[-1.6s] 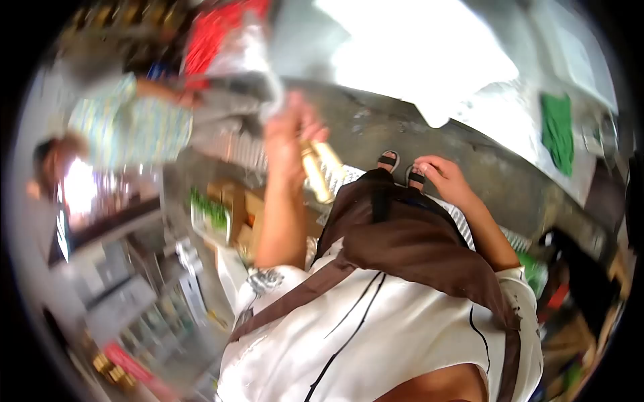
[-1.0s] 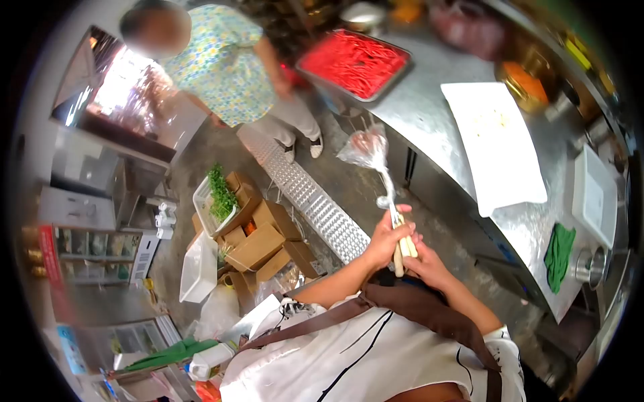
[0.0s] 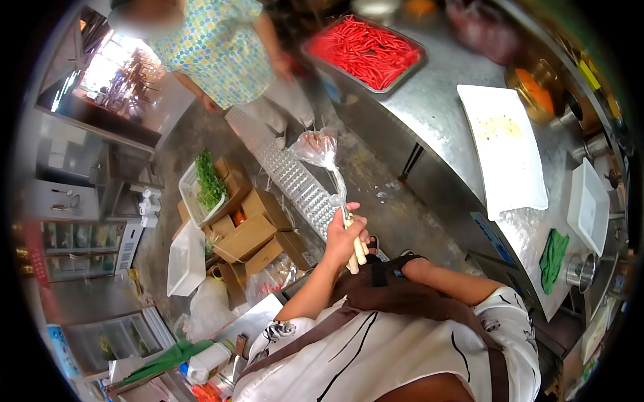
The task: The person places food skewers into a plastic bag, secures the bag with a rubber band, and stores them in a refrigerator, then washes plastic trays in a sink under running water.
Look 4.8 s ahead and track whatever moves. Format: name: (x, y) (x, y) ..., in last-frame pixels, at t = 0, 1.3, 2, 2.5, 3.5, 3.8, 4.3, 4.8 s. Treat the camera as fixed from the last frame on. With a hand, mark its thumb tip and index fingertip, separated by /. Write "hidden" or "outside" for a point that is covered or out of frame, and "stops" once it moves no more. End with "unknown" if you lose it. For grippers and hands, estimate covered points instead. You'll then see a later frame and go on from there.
bundle of meat skewers with clear plastic bag: (340, 191) (357, 192) (353, 184) (361, 180) (391, 181) (392, 178) (391, 170) (406, 167)
left hand: (364, 221)/(358, 207) (379, 220)/(374, 206) (374, 213)/(370, 199) (383, 214)/(378, 198) (411, 217)/(402, 201) (409, 217)/(401, 201) (411, 205)/(405, 194) (423, 207)/(418, 191)
right hand: (405, 275)/(403, 273) (417, 282)/(414, 279) (428, 279)/(426, 277) (434, 261)/(429, 258) (423, 220)/(420, 214) (431, 216)/(429, 215) (429, 234)/(419, 220) (399, 238)/(387, 228)

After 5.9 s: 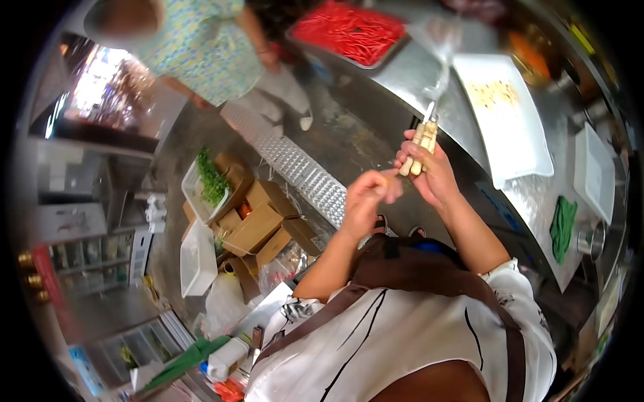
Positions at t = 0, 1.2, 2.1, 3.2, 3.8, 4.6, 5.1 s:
bundle of meat skewers with clear plastic bag: (437, 98) (409, 89) (379, 109) (378, 107) (393, 103) (376, 122) (368, 110)
yellow rubber band: hidden hidden (431, 157) (426, 154) (418, 155) (428, 160) (411, 158)
left hand: (385, 189)/(388, 189) (435, 153)/(441, 147) (410, 162)/(410, 145) (409, 150)/(408, 137) (412, 161)/(411, 150) (398, 135)/(405, 136) (400, 166)/(399, 159)
right hand: (412, 147)/(409, 136) (421, 163)/(435, 117) (448, 167)/(445, 156) (442, 168)/(441, 137) (437, 165)/(440, 151) (434, 153)/(427, 143) (434, 162)/(428, 158)

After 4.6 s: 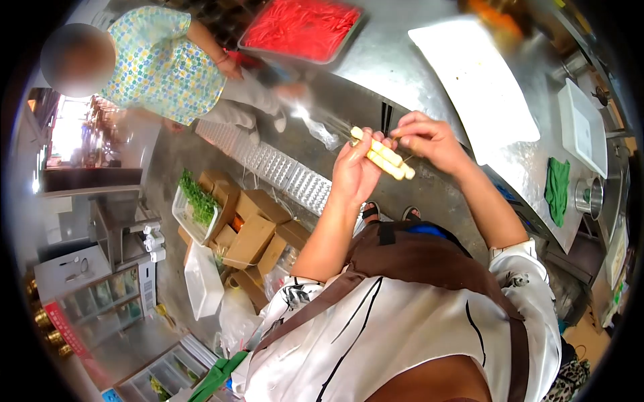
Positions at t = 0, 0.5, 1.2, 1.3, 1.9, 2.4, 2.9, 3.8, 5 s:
bundle of meat skewers with clear plastic bag: (337, 124) (327, 113) (299, 127) (305, 133) (297, 160) (304, 170) (296, 117) (394, 165) hidden
yellow rubber band: (401, 153) (382, 153) hidden hidden hidden hidden hidden hidden hidden
stainless steel refrigerator door: (443, 143) (443, 143) (443, 143) (443, 143) (443, 143) (422, 132) (435, 168) (501, 239) (501, 239)
left hand: (362, 133)/(371, 133) (371, 166)/(370, 157) (366, 139)/(359, 132) (363, 136)/(357, 130) (338, 185)/(335, 180) (331, 205)/(325, 199) (305, 156)/(307, 153) (379, 176)/(379, 179) (404, 110)/(414, 88)
right hand: (406, 144)/(396, 135) (408, 154)/(400, 151) (380, 164)/(382, 151) (378, 163)/(378, 154) (404, 157)/(404, 143) (390, 124)/(387, 113) (366, 169)/(365, 165) (354, 179)/(373, 181) (465, 162)/(472, 160)

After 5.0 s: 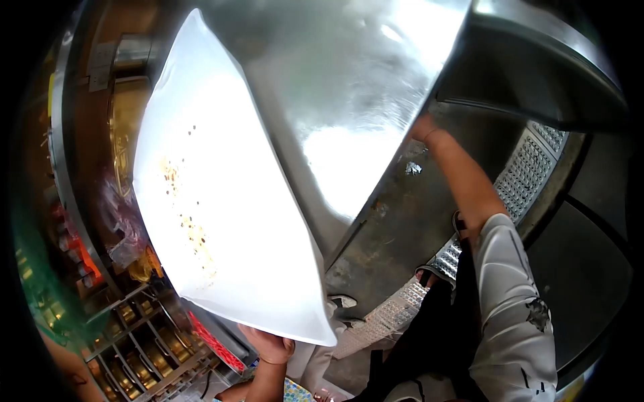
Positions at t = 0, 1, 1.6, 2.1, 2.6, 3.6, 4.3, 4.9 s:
large white plastic tray: (221, 201) (221, 201) (221, 201) (221, 201) (205, 203) (305, 120) hidden hidden
stainless steel refrigerator door: (538, 70) (538, 70) (561, 71) (524, 185) (398, 199) (460, 100) stops
left hand: (288, 327)/(252, 308) (279, 325)/(259, 311) (264, 334)/(246, 313) (266, 292)/(341, 253) (262, 290)/(271, 260) outside/(356, 350) unknown
right hand: (395, 124)/(390, 108) (403, 97)/(399, 92) (587, 64)/(583, 44) (550, 177)/(558, 183) (431, 301)/(438, 287) unknown

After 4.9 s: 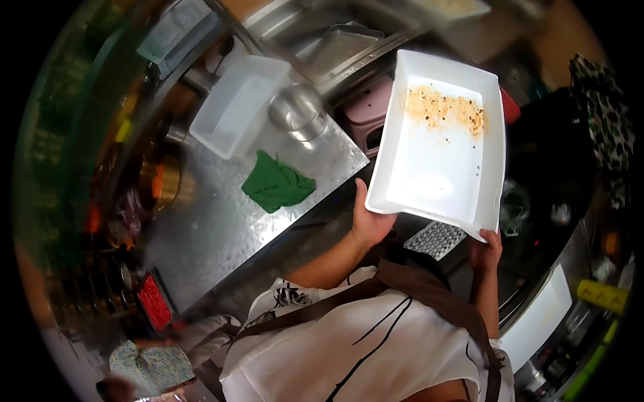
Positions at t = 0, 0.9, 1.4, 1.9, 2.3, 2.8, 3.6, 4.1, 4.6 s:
large white plastic tray: (443, 146) (371, 61) (353, 52) (345, 47) (344, 43) (337, 40) (337, 50) (344, 50) (343, 47)
steel wool scrubber: hidden hidden hidden hidden hidden (384, 45) (378, 24) (337, 42) (341, 45)
left hand: (357, 178)/(393, 168) (380, 86)/(370, 84) (358, 75)/(350, 76) (353, 69)/(346, 70) (346, 61)/(339, 61) (340, 57)/(334, 58) (328, 66)/(332, 70) stops
right hand: (483, 233)/(482, 209) (430, 32)/(430, 22) outside (319, 15)/(313, 14) (371, 16)/(369, 16) (390, 54)/(381, 55) (382, 23)/(375, 23) (342, 43)/(337, 42) (343, 48)/(341, 47)

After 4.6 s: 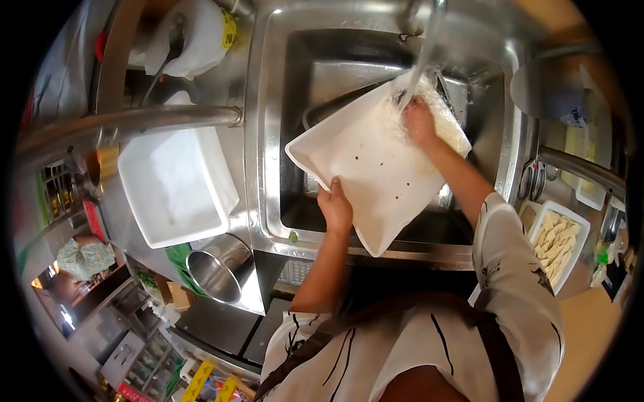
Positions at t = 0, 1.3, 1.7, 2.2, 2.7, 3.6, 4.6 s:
large white plastic tray: (380, 161) (375, 161) (376, 162) (377, 163) (380, 169) (375, 207) (334, 172)
steel wool scrubber: (404, 104) (423, 132) (410, 178) (399, 189) (360, 213) (386, 93) (334, 240)
left hand: (335, 179)/(337, 174) (333, 179)/(336, 175) (332, 178)/(335, 176) (332, 178)/(333, 174) (342, 194)/(343, 181) (341, 253)/(342, 232) (281, 216)/(304, 199)
right hand: (401, 113)/(401, 104) (419, 142)/(417, 134) (419, 183)/(417, 176) (410, 188)/(409, 182) (367, 219)/(356, 204) (380, 101)/(384, 89) (341, 249)/(326, 231)

